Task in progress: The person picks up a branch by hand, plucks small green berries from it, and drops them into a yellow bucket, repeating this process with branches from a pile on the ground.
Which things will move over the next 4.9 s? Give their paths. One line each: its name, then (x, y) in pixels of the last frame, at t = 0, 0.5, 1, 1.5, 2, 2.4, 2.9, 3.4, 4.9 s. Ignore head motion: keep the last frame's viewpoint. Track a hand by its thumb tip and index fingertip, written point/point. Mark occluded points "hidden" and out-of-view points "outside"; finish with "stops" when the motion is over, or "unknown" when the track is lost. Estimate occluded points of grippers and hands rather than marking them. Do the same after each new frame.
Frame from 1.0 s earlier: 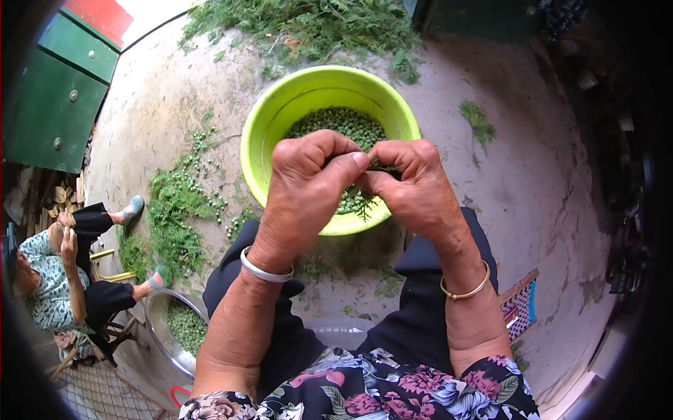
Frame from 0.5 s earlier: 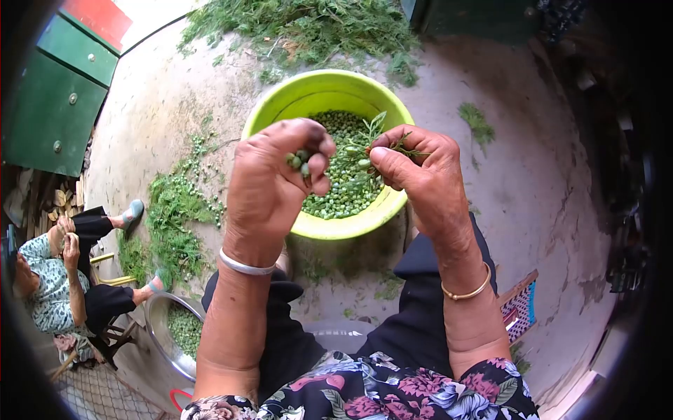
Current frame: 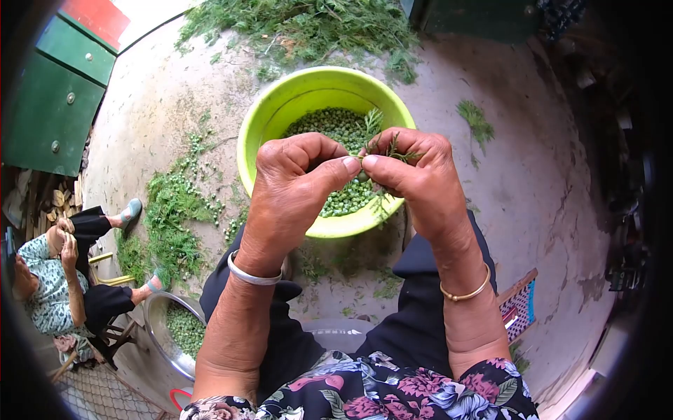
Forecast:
small cypress sprig: (376, 155) (379, 145) (379, 154) (393, 133) (381, 149) (391, 131) (378, 133) (368, 130) hidden
handful of green berries: (310, 168) (325, 175) hidden hidden hidden hidden hidden hidden hidden
left hand: (355, 162)/(350, 164) (330, 138)/(346, 143) (363, 162)/(362, 165) (328, 153)/(324, 116) (352, 155)/(352, 146) (338, 141)/(330, 129) (366, 162)/(362, 157) (371, 166)/(364, 163) (164, 234)/(167, 235)
right hand: (367, 161)/(367, 160) (380, 142)/(372, 143) (371, 152)/(369, 163) (407, 124)/(392, 127) (418, 111)/(377, 133) (396, 139)/(380, 129) (382, 141)/(374, 145) (381, 153)/(376, 158) (323, 240)/(326, 228)

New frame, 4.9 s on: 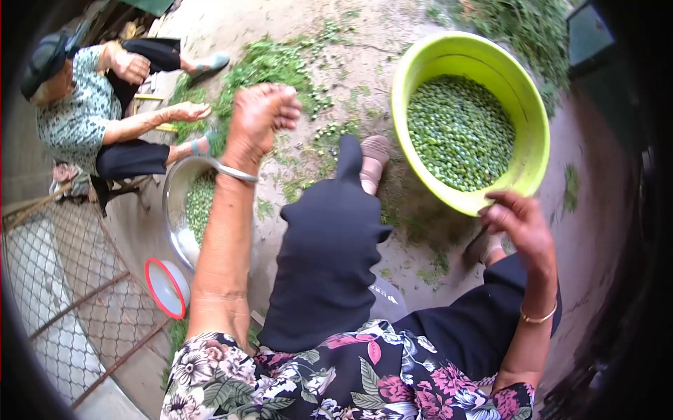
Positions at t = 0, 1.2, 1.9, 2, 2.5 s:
left hand: (293, 92)/(294, 95) (320, 134)/(316, 128) (305, 130)/(304, 129) (312, 129)/(309, 128) (323, 131)/(322, 127)
right hand: (492, 212)/(488, 200) (417, 191)/(431, 168) stops

